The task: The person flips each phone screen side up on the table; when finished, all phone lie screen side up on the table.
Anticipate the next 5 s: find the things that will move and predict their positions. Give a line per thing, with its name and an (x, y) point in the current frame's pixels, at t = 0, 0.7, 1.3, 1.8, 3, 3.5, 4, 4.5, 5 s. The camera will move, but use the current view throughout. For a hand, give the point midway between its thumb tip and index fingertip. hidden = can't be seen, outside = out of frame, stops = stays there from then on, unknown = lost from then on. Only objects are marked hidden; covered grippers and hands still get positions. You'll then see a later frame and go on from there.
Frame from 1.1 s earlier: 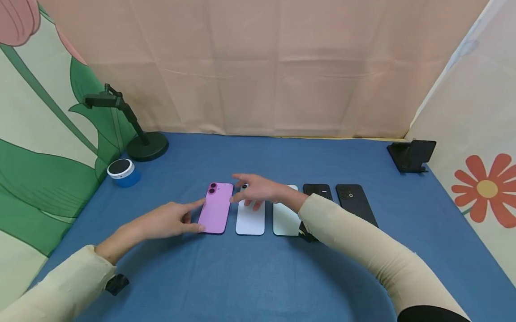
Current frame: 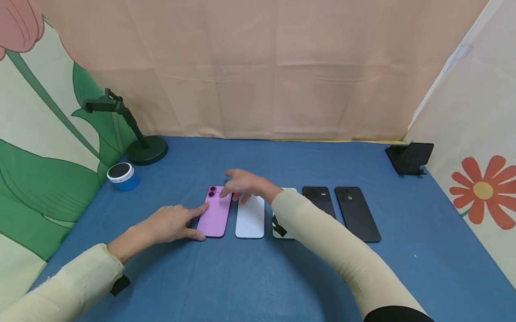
pink phone: (214, 212) (214, 211) (213, 210) (213, 210) (214, 210) (214, 207) (214, 205) (208, 202) (202, 198)
left hand: (204, 222) (203, 222) (202, 221) (202, 221) (213, 221) (218, 222) (212, 218) (200, 207) (190, 196)

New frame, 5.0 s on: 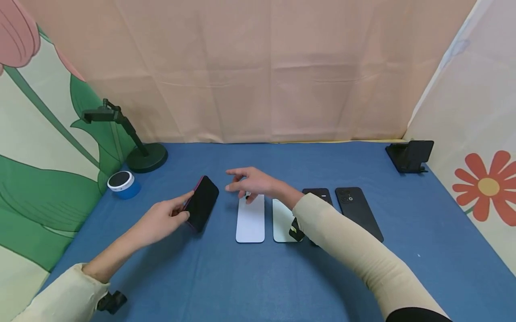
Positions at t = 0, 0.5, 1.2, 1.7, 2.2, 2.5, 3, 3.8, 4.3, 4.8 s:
pink phone: (201, 204) (202, 198) (208, 196) (208, 202) (207, 212) (209, 218) stops
left hand: (189, 202) (185, 199) (193, 198) (195, 205) (194, 214) (197, 219) (199, 223) (199, 223) (200, 230) (200, 229)
right hand: (222, 180) (222, 182) (218, 176) (217, 184) (216, 194) (217, 200) stops

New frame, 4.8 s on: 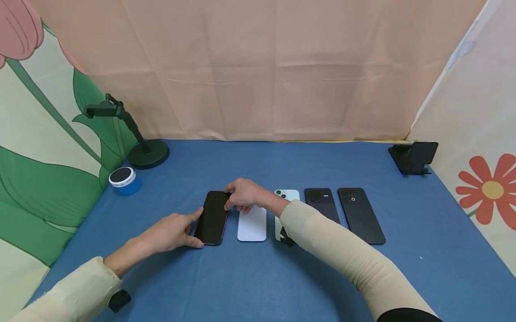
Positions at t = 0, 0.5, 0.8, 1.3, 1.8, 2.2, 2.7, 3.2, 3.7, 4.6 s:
pink phone: (212, 217) (212, 220) (213, 219) (217, 205) stops
left hand: (201, 227) (201, 227) (202, 227) (206, 220) (236, 219) (242, 226) stops
right hand: (220, 200) (220, 199) (220, 198) (225, 190) (251, 187) (255, 189) (252, 189) (253, 187) (253, 192) (255, 195)

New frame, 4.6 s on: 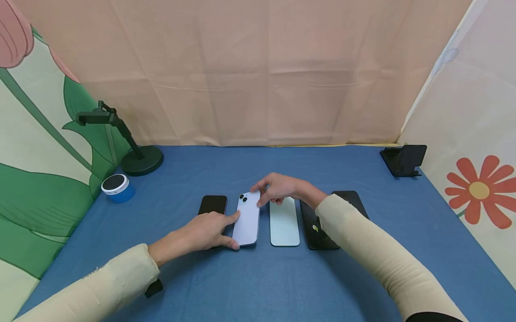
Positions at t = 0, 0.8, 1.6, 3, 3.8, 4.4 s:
pale blue phone: (247, 218) (246, 216) (245, 214) (236, 201) (244, 202) (245, 214)
left hand: (237, 230) (251, 227) (247, 222) (221, 201) (231, 206) (233, 218)
right hand: (250, 199) (247, 198) (245, 194) (252, 185) (249, 186) (248, 200)

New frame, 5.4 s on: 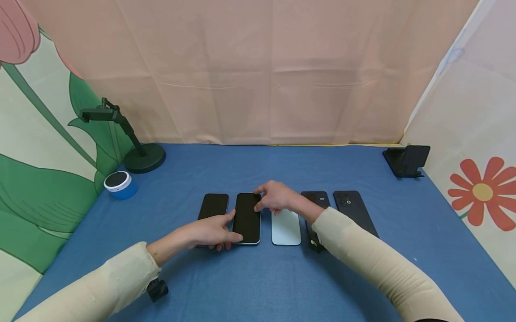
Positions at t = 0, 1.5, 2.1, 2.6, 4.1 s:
left hand: (235, 223) (239, 229) (267, 218) (273, 229) (273, 229)
right hand: (249, 201) (251, 198) (276, 187) (286, 192) (285, 196)

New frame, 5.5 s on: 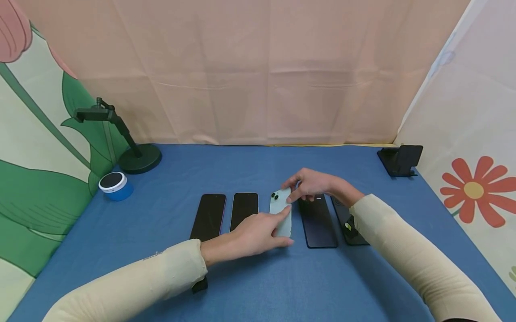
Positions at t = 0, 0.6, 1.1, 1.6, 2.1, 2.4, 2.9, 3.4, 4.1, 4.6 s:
pale green phone: (281, 214) (280, 212) (275, 205) (268, 206) (271, 205) (274, 199) (276, 199) (278, 206) (278, 214) (279, 215)
left hand: (289, 224) (288, 222) (274, 212) (257, 204) (258, 205) (261, 202) (263, 202) (264, 209) (266, 217) (268, 219)
right hand: (279, 195) (278, 194) (278, 180) (281, 181) (283, 185) (280, 181) (279, 182) (278, 190) (277, 198) (277, 199)

